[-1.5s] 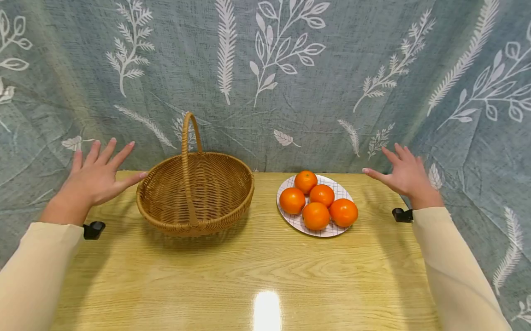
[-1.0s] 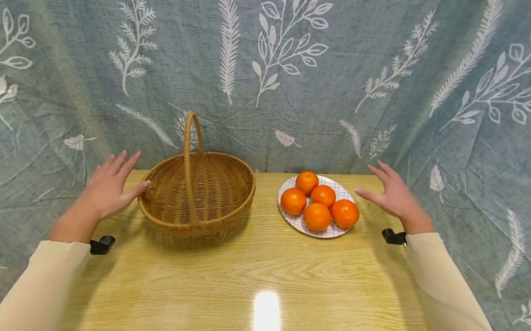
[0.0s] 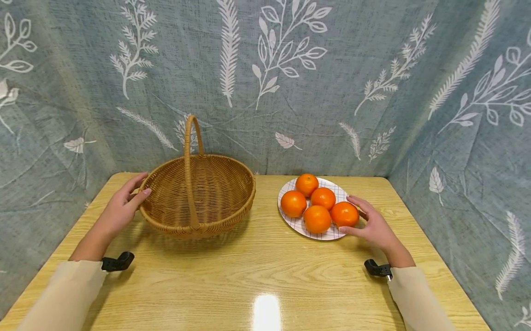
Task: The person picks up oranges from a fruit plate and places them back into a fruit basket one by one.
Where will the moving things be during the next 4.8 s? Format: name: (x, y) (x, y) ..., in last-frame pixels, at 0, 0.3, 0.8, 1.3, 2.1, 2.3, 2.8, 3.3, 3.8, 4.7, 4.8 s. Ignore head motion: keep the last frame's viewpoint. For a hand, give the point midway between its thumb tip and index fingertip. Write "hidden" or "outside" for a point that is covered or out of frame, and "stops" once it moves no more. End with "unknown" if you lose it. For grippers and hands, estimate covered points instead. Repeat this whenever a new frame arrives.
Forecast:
orange: (344, 215) (344, 215) (344, 215) (347, 211) (324, 197) (315, 193) (291, 181) (270, 169) (243, 158) (205, 157) (202, 159)
right hand: (331, 211) (330, 212) (330, 210) (332, 206) (311, 193) (302, 189) (280, 176) (259, 163) (233, 153) (196, 153) (192, 155)

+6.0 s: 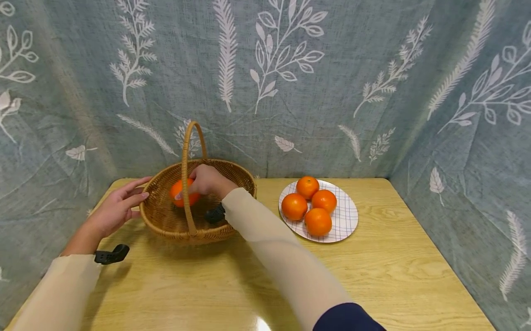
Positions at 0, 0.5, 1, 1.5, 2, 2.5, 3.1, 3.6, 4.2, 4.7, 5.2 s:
orange: (185, 193) (188, 196) (198, 206) (193, 214) stops
right hand: (177, 191) (178, 198) (178, 196) (184, 185) (217, 177) (266, 179) (300, 198) (309, 213) (305, 217) stops

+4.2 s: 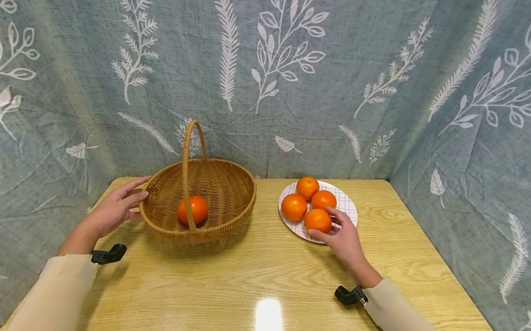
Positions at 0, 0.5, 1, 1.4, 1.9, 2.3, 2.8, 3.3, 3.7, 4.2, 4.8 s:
orange: (318, 222) (316, 223) (315, 221) (306, 214) (280, 201) (263, 188) (245, 175) (226, 168) (213, 166) (205, 163) (200, 178)
right hand: (305, 217) (303, 219) (302, 218) (293, 210) (270, 197) (253, 184) (236, 170) (217, 164) (204, 162) (196, 160) (192, 175)

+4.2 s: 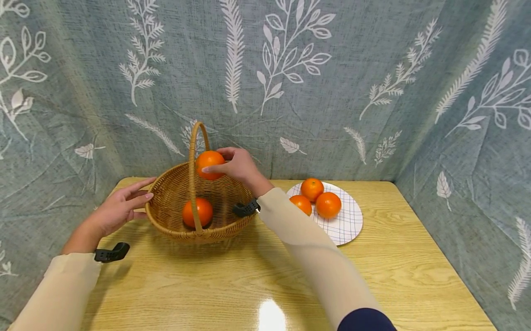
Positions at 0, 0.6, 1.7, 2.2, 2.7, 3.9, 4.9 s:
orange: (211, 165) (206, 180) (207, 194) (223, 201) stops
right hand: (201, 162) (197, 176) (202, 192) (215, 172) (244, 168) (310, 189) (315, 198)

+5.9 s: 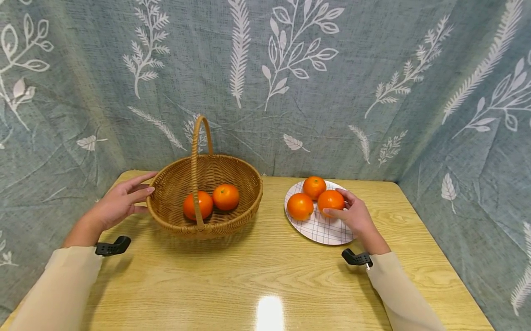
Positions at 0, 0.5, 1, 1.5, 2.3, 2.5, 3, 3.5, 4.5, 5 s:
orange: (331, 203) (325, 199) (312, 194) (296, 190) (269, 180) (261, 178) (247, 172) (231, 165) (206, 162) (203, 174)
right hand: (318, 198) (312, 193) (298, 191) (284, 186) (258, 175) (251, 173) (236, 168) (221, 161) (195, 162) (195, 172)

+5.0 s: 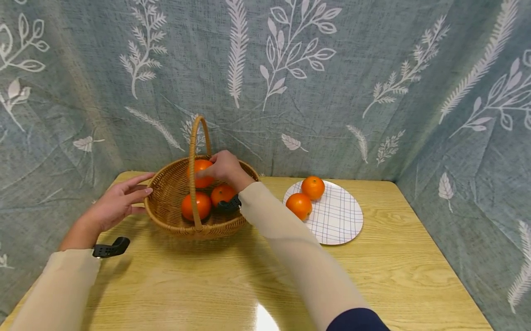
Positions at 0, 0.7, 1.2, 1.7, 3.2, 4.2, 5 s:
orange: (202, 174) (198, 182) (200, 185) stops
right hand: (194, 172) (192, 181) (192, 186) (197, 178) (269, 175) (291, 199) (286, 201)

